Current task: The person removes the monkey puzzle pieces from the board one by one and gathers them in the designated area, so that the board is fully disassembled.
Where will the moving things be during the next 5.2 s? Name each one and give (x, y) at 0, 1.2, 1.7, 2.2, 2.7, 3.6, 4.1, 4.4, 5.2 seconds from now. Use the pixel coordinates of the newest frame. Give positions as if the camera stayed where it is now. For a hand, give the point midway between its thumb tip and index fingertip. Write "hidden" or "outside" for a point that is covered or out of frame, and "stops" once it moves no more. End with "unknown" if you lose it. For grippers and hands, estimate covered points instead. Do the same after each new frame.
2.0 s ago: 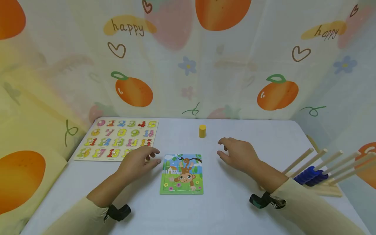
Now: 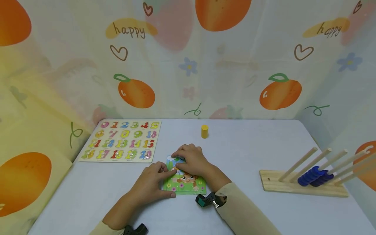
jigsaw corner piece with sky and cloud: (174, 163) (175, 163) (175, 162) (175, 162) (174, 161) (176, 160) (181, 160) (186, 159) (212, 158)
right hand: (170, 160) (173, 160) (172, 160) (172, 160) (169, 158) (169, 154) (174, 153) (179, 151) (205, 152)

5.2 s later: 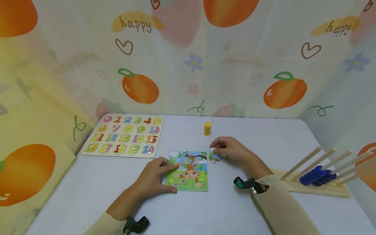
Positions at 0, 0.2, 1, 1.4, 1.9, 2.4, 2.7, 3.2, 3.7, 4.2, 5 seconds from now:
left hand: (175, 178) (175, 179) (175, 178) (175, 177) (182, 177) stops
right hand: (208, 150) (209, 152) (206, 153) (207, 151) (207, 148) (193, 147) (183, 151) (178, 158) (180, 161) (180, 161) (180, 157)

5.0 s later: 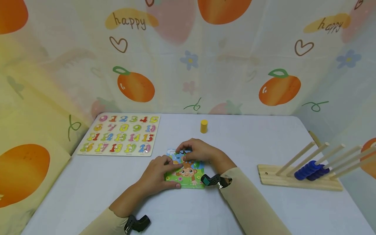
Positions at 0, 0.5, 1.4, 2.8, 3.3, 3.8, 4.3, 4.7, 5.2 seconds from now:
jigsaw edge piece with monkey tail and branch: (183, 155) (186, 155) (186, 155) (214, 151) (222, 154) stops
right hand: (177, 155) (183, 154) (178, 153) (209, 147) (218, 150) (219, 150) (220, 151) (219, 150) (210, 148)

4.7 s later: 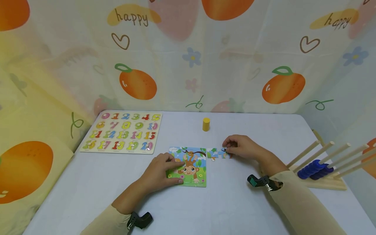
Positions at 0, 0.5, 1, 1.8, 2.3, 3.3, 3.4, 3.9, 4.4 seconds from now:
jigsaw corner piece with branch and sky: (200, 156) (200, 156) (200, 156) (198, 155) (198, 151) (209, 146) (213, 145) (229, 148) (241, 153)
left hand: (181, 172) (188, 171) stops
right hand: (221, 148) (212, 147) (195, 150) (192, 159) (191, 154) (202, 145) (205, 144) (222, 144) (234, 148)

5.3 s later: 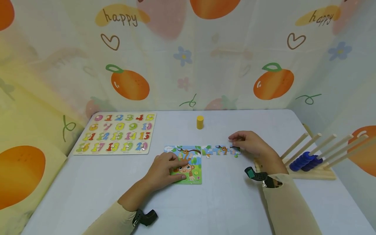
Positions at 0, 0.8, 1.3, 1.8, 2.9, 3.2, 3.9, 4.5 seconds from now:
left hand: (183, 170) (177, 172) (162, 178) stops
right hand: (227, 141) (195, 141) (172, 149) (167, 161) (171, 160) (170, 160) (168, 160) (170, 155)

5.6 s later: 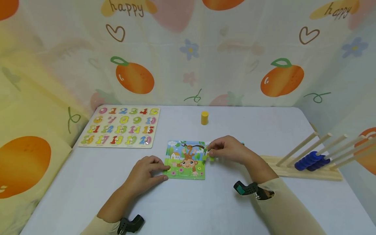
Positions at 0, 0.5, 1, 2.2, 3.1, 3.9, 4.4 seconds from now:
jigsaw edge piece with house: (210, 154) (213, 158) (212, 158) (211, 159) (212, 163) hidden hidden
left hand: (165, 173) (165, 173) (165, 173) (165, 172) (180, 172) stops
right hand: (205, 153) (209, 158) (208, 158) (209, 158) (186, 152) (181, 157) (184, 156)

